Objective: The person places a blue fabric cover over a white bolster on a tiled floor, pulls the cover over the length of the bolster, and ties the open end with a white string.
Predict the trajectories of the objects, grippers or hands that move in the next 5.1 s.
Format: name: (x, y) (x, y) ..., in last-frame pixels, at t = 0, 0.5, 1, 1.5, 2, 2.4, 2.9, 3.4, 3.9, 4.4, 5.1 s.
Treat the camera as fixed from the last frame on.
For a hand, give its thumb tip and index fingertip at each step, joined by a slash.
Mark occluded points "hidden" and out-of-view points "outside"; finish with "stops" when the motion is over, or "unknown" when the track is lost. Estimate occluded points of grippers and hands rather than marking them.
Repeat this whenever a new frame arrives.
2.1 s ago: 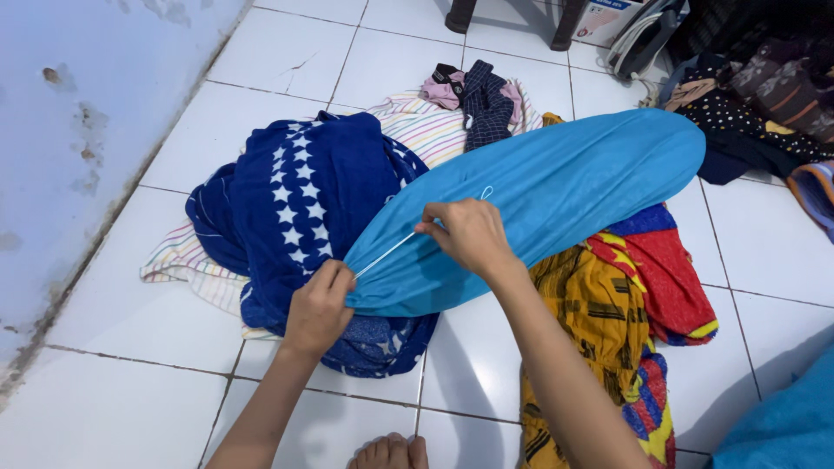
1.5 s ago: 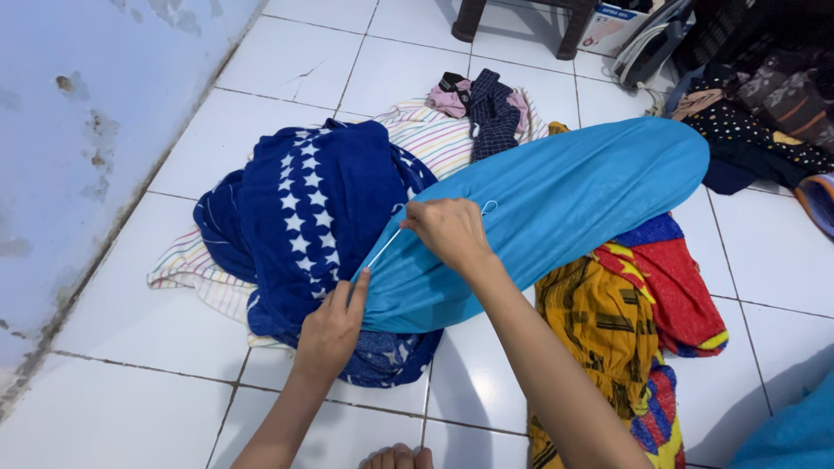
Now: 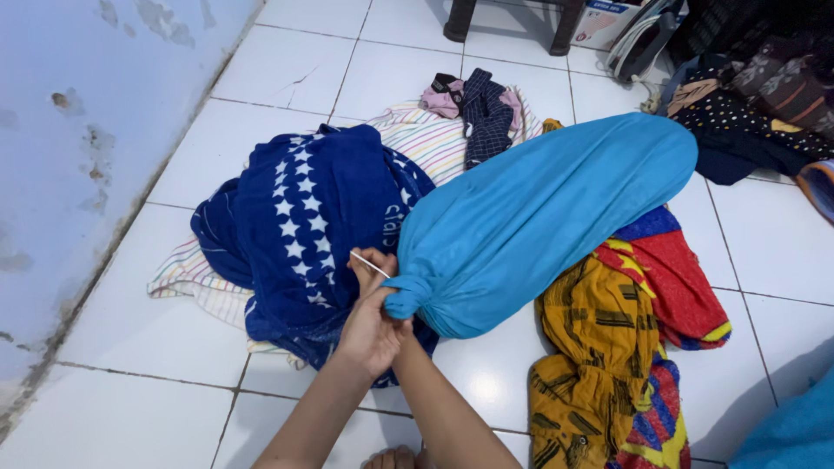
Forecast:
bolster in blue fabric cover: (541, 215) (533, 212) (534, 214) (526, 206) (523, 205) (531, 208) (524, 206) (528, 211) stops
white string: (373, 266) (374, 304) (382, 336) (401, 244) (396, 312) (404, 281) (396, 280) (402, 282) (404, 295) (403, 281) (449, 292)
left hand: (385, 282)/(395, 263) (378, 277)/(399, 262) (383, 279)/(392, 287) (353, 267)/(364, 265) (360, 236)/(366, 242) (369, 263)/(377, 268) (360, 269)/(360, 270) (383, 276)/(392, 276) (398, 310)/(406, 297) (378, 303)/(386, 301) (379, 294)/(381, 273)
right hand: (405, 305)/(408, 293) (413, 341)/(414, 348) (353, 261)/(372, 269) (417, 209)/(438, 208) (395, 367)/(405, 382) (356, 317)/(346, 324) (356, 276)/(348, 279) (424, 248)/(424, 256) (371, 281)/(401, 297) (405, 251)/(432, 267) (484, 298)/(497, 308)

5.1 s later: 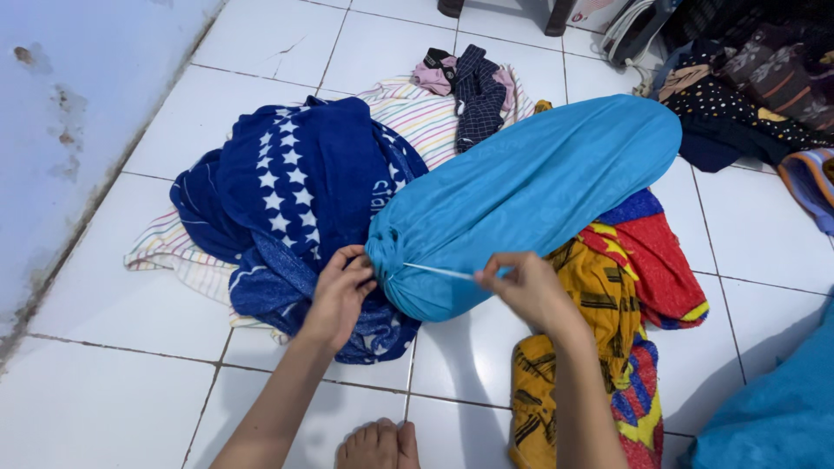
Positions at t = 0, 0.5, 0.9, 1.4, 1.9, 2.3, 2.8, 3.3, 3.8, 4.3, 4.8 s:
white string: (439, 271) (424, 268) (425, 267) (394, 312) (407, 273) (374, 274) (403, 277) (431, 281) (410, 267) (412, 281) (410, 283)
left hand: (367, 271)/(370, 251) (421, 307)/(419, 288) (409, 285)/(405, 278) (400, 274)/(401, 259) (409, 287)/(401, 278) (403, 279)/(369, 267) (418, 252)/(407, 253) (414, 277)/(381, 301) (402, 292)/(393, 278) (401, 300)/(404, 283) (397, 305)/(403, 293)
right hand: (475, 277)/(487, 288) (424, 231)/(433, 237) (429, 254)/(437, 254) (385, 318)/(381, 315) (359, 314)/(358, 310) (350, 288)/(356, 283) (351, 270)/(356, 264) (394, 256)/(395, 263) (405, 262)/(407, 257) (421, 278)/(424, 278) (405, 309)/(402, 307)

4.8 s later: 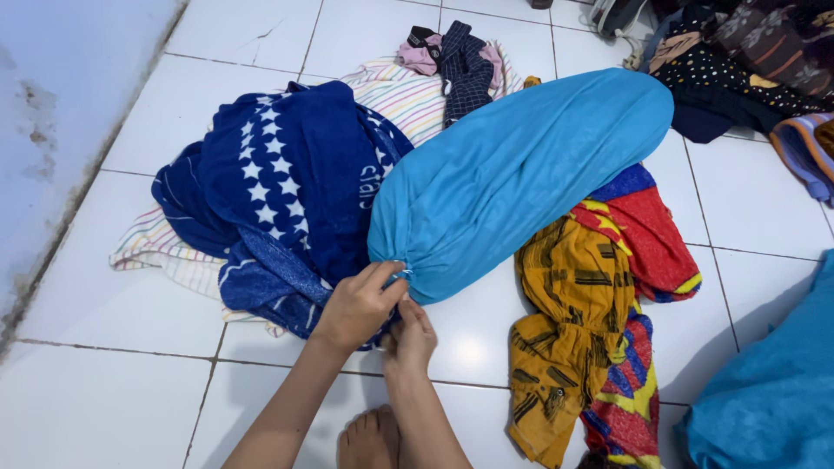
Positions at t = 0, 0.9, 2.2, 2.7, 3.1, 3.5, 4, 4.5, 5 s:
bolster in blue fabric cover: (515, 179) (519, 167) (512, 160) (512, 166) (517, 164) stops
white string: (405, 271) (377, 253) (356, 239) (374, 241) (382, 272) (385, 274) (388, 252) (389, 254) (391, 247)
left hand: (391, 295)/(396, 284) (380, 242)/(350, 245) (366, 235)/(360, 236) (371, 241)/(368, 240) (380, 252)/(378, 250) (390, 288)/(390, 257) (393, 261)/(382, 248) (388, 261)/(381, 245) (386, 257)/(383, 245)
right hand: (401, 298)/(398, 296) (364, 241)/(353, 240) (391, 262)/(388, 264) (373, 228)/(373, 229) (402, 281)/(402, 278) (408, 283)/(404, 282) (401, 276)/(399, 273) (400, 255)/(403, 249) (395, 256)/(396, 246)

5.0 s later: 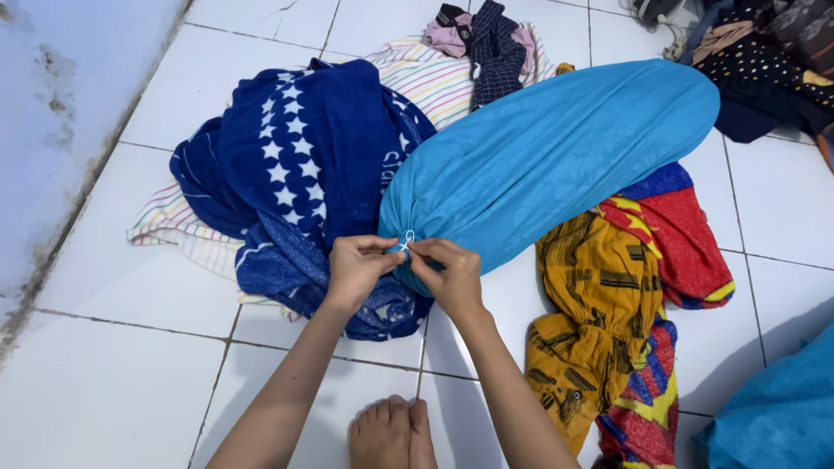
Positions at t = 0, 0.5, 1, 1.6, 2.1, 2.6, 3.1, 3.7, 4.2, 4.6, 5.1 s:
right hand: (411, 252)/(413, 242) (411, 248)/(414, 245) (414, 243)/(419, 233) (408, 250)/(404, 242) (403, 252)/(405, 242) (401, 246)/(401, 244) (406, 245)/(401, 237) (405, 242)/(401, 240) (401, 244)/(401, 240) (407, 230)/(409, 232) (419, 231)/(418, 219)

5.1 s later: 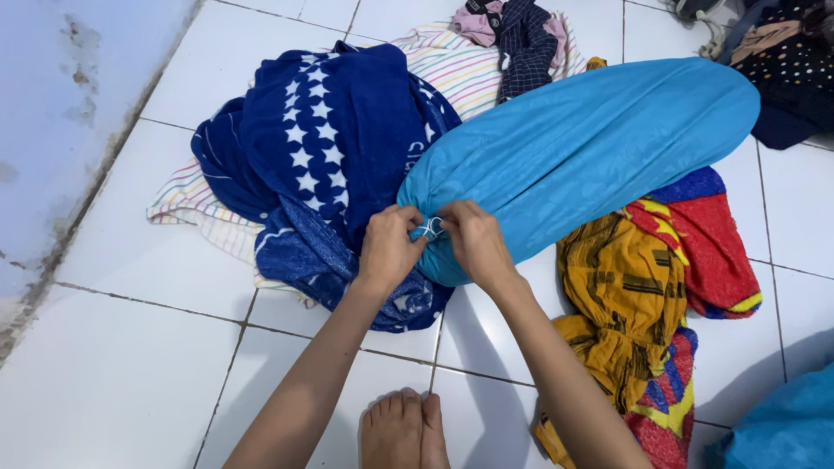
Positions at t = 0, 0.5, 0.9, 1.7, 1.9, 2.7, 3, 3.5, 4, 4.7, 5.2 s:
white string: (431, 228) (429, 231) (432, 231) (421, 223) (417, 226) hidden hidden (425, 233) (416, 224) (407, 234) (416, 230)
left hand: (423, 238)/(419, 222) (424, 242)/(422, 228) (430, 237)/(422, 233) (421, 235)/(412, 227) (414, 233)/(412, 232) (418, 239)/(411, 233) (418, 238)/(412, 230) (420, 239)/(415, 235) (411, 228)/(407, 230) (404, 242)/(391, 245) (408, 241)/(404, 247)
right hand: (444, 223)/(444, 211) (434, 212)/(433, 221) (441, 225)/(440, 220) (429, 220)/(429, 213) (426, 222)/(424, 214) (427, 233)/(429, 230) (429, 235)/(426, 228) (422, 228)/(423, 231) (418, 218)/(416, 219) (412, 245)/(404, 226) (416, 244)/(416, 232)

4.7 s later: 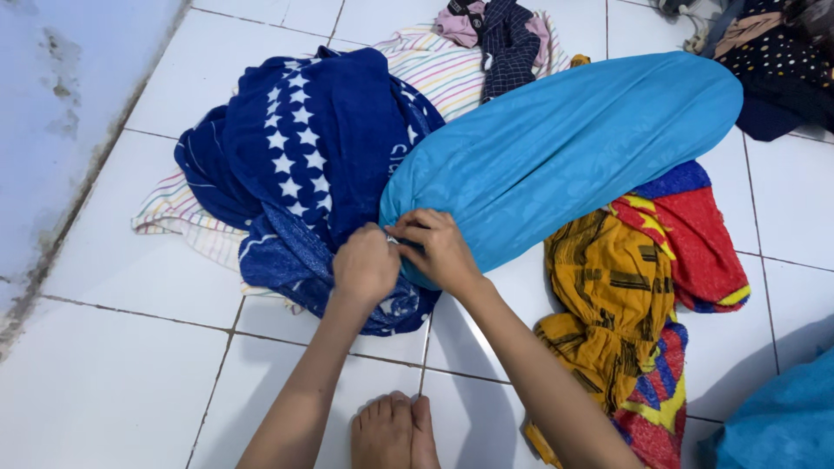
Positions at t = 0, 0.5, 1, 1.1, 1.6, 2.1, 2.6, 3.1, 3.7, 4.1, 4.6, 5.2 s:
white string: (392, 240) (401, 235) (404, 243) (403, 246) (410, 252) (409, 247) (409, 259) (391, 236) (400, 241) (406, 241) (402, 236) (404, 247)
left hand: (391, 247)/(378, 250) (394, 246)/(390, 252) (398, 245)/(404, 236) (398, 245)/(403, 237) (406, 255)/(408, 248) (402, 248)/(405, 242) (402, 256)/(400, 254) (385, 250)/(386, 243) (395, 240)/(390, 236) (400, 242)/(395, 244) (395, 239)/(394, 237) (394, 237)/(394, 235)
right hand: (396, 250)/(387, 231) (400, 249)/(399, 237) (408, 253)/(412, 254) (405, 257)/(409, 263) (409, 261)/(411, 267) (410, 259)/(409, 275) (403, 278)/(404, 275) (396, 264)/(399, 260) (407, 252)/(404, 253) (418, 247)/(416, 248) (409, 234)/(414, 233) (407, 263)/(394, 231)

